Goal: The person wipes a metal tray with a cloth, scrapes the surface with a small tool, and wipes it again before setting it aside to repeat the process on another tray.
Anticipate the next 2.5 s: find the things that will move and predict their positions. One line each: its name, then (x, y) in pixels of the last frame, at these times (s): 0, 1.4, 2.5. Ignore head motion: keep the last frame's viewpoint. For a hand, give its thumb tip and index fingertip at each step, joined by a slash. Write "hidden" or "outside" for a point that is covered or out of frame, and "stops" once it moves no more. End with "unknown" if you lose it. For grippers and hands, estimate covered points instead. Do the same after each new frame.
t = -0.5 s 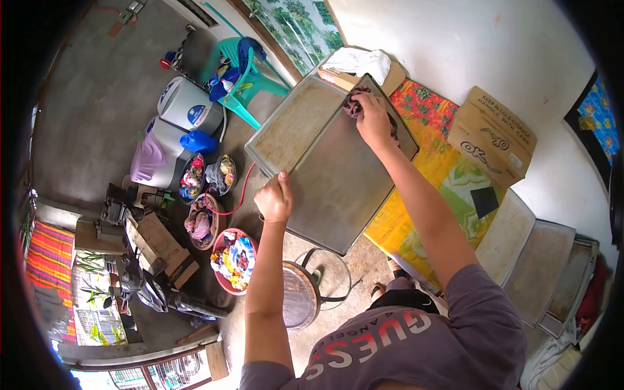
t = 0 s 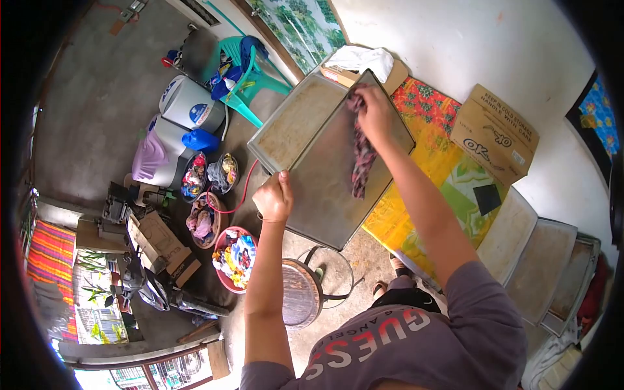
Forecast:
pink and black patterned cloth: (362, 148) (336, 278) (346, 217)
right hand: (359, 109)/(352, 97) (338, 254)/(334, 246) (317, 242)/(307, 230)

